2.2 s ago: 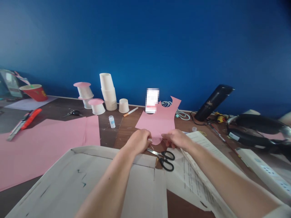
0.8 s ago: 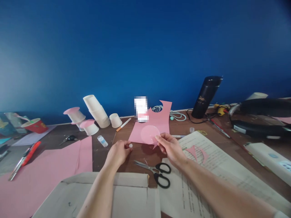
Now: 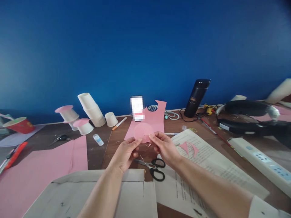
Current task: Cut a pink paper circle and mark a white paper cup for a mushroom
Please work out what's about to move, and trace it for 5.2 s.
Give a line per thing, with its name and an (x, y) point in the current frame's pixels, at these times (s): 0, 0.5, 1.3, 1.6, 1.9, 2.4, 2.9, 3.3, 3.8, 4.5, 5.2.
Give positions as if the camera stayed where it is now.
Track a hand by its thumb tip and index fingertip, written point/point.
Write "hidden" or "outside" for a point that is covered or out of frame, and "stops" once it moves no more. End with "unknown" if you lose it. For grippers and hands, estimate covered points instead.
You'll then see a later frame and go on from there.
pink paper circle: (143, 132) (144, 135) (145, 136) (145, 136) (145, 136) (145, 136) (145, 137) stops
left hand: (143, 140)/(142, 141) (142, 139)/(142, 142) (142, 140)/(141, 144) (142, 140)/(141, 144) (143, 140)/(143, 142) (145, 140)/(144, 142) (147, 143)/(142, 139) (149, 143)/(144, 140) stops
right hand: (151, 135)/(152, 140) (149, 136)/(152, 144) (148, 138)/(151, 144) (147, 138)/(151, 145) (147, 138)/(152, 145) (146, 139)/(152, 146) (147, 137)/(148, 143) (146, 139)/(146, 140) stops

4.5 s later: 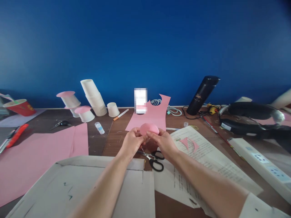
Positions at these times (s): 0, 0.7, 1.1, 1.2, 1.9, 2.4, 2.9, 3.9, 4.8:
pink paper circle: (149, 130) (149, 130) (143, 126) (142, 128) (147, 139) (148, 140) (149, 134) (148, 136) (146, 135)
left hand: (151, 135)/(145, 132) (151, 137)/(146, 133) (142, 131)/(140, 132) (140, 132)/(140, 131) (138, 126)/(138, 127) (145, 135)/(141, 139) (144, 133)/(148, 133) (145, 140)/(148, 136) (145, 135)/(146, 134)
right hand: (149, 131)/(148, 132) (148, 132)/(148, 133) (158, 124)/(152, 128) (157, 124)/(152, 129) (153, 138)/(148, 124) (153, 139)/(148, 124) (152, 135)/(148, 123) unknown

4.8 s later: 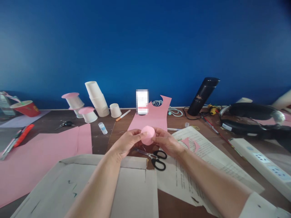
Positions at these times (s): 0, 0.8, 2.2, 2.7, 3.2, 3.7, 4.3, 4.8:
pink paper circle: (148, 135) (147, 134) (144, 136) (143, 139) (143, 138) (147, 134) (152, 128) (154, 126)
white paper cup: (115, 110) (115, 110) (115, 110) (117, 112) (130, 103) (124, 136) (117, 136) (120, 127)
left hand: (147, 134)/(148, 134) (146, 132)/(144, 134) (121, 99)/(120, 99) (121, 106)/(114, 104) (126, 105)/(120, 90) (113, 144)/(115, 126) (115, 139)/(110, 124) (122, 129)/(114, 116)
right hand: (152, 139)/(147, 129) (153, 136)/(149, 127) (152, 136)/(150, 128) (151, 137)/(148, 129) (151, 137)/(148, 129) (156, 134)/(152, 125) (158, 131)/(158, 123) (160, 129)/(160, 121)

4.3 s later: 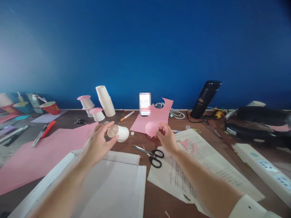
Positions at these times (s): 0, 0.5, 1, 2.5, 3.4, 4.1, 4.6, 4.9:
pink paper circle: (152, 128) (154, 126) (142, 127) stops
white paper cup: (119, 133) (122, 126) (123, 126) (140, 135) (140, 136) (138, 131) stops
white marker pen: (177, 131) (177, 131) (177, 131) (171, 127) (162, 121) (157, 130) (156, 131) (173, 118)
light blue marker cap: hidden hidden hidden hidden (149, 126) (142, 136) (142, 135) (127, 127)
pink paper sheet with cutouts: (154, 119) (154, 119) (154, 119) (154, 122) (147, 119) stops
left hand: (117, 135)/(114, 123) (123, 127)/(117, 116) (127, 128)/(119, 117) (141, 137)/(139, 124) (141, 136)/(141, 127) (144, 139)/(143, 140) (143, 138)/(141, 140) (127, 129)/(130, 136)
right hand: (157, 131)/(157, 123) (158, 129)/(160, 122) (153, 130)/(153, 122) (178, 126)/(175, 126) (158, 122)/(154, 122) (148, 132)/(143, 135) (147, 130)/(141, 133) (161, 121)/(158, 122)

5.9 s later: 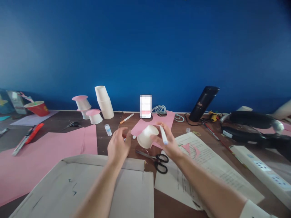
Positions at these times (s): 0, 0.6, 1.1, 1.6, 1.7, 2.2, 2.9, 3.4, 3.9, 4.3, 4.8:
white paper cup: (148, 137) (150, 128) (158, 136) (154, 131) (155, 132) (147, 130) stops
white marker pen: (163, 134) (171, 131) (175, 131) (169, 134) (169, 133) (176, 139) (169, 148) (170, 151) (170, 147) (167, 147) (167, 146)
left hand: (130, 131)/(128, 131) (143, 136)/(142, 136) (151, 140)/(155, 138) (155, 141)/(157, 136) (155, 141)/(158, 137) (147, 137)/(147, 137) (148, 138)/(149, 139) stops
right hand: (152, 137)/(156, 125) (164, 133)/(163, 120) (167, 128)/(159, 124) (163, 128)/(155, 125) (162, 128)/(154, 126) (167, 133)/(163, 124) (157, 144)/(155, 138) (157, 143)/(154, 140) (158, 142)/(158, 138) stops

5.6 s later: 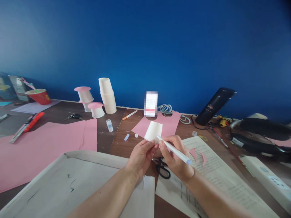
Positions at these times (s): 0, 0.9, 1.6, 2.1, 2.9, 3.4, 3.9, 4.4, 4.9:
white marker pen: (174, 150) (174, 150) (173, 150) (173, 151) (172, 151) (172, 151) (172, 151) (173, 154) (180, 141)
left hand: (156, 140)/(155, 140) (157, 141)/(157, 140) (157, 141)/(157, 140) (156, 140)/(156, 141) (154, 140)/(155, 141) (154, 140)/(156, 141) (154, 140)/(155, 141) (153, 140)/(154, 142) (149, 139)/(149, 140)
right hand: (163, 144)/(163, 141) (162, 144)/(164, 142) (162, 144)/(163, 142) (161, 145)/(162, 144) (161, 144)/(162, 145) (161, 144)/(162, 145) (161, 145)/(161, 146) (159, 146)/(160, 147) (170, 134)/(173, 126)

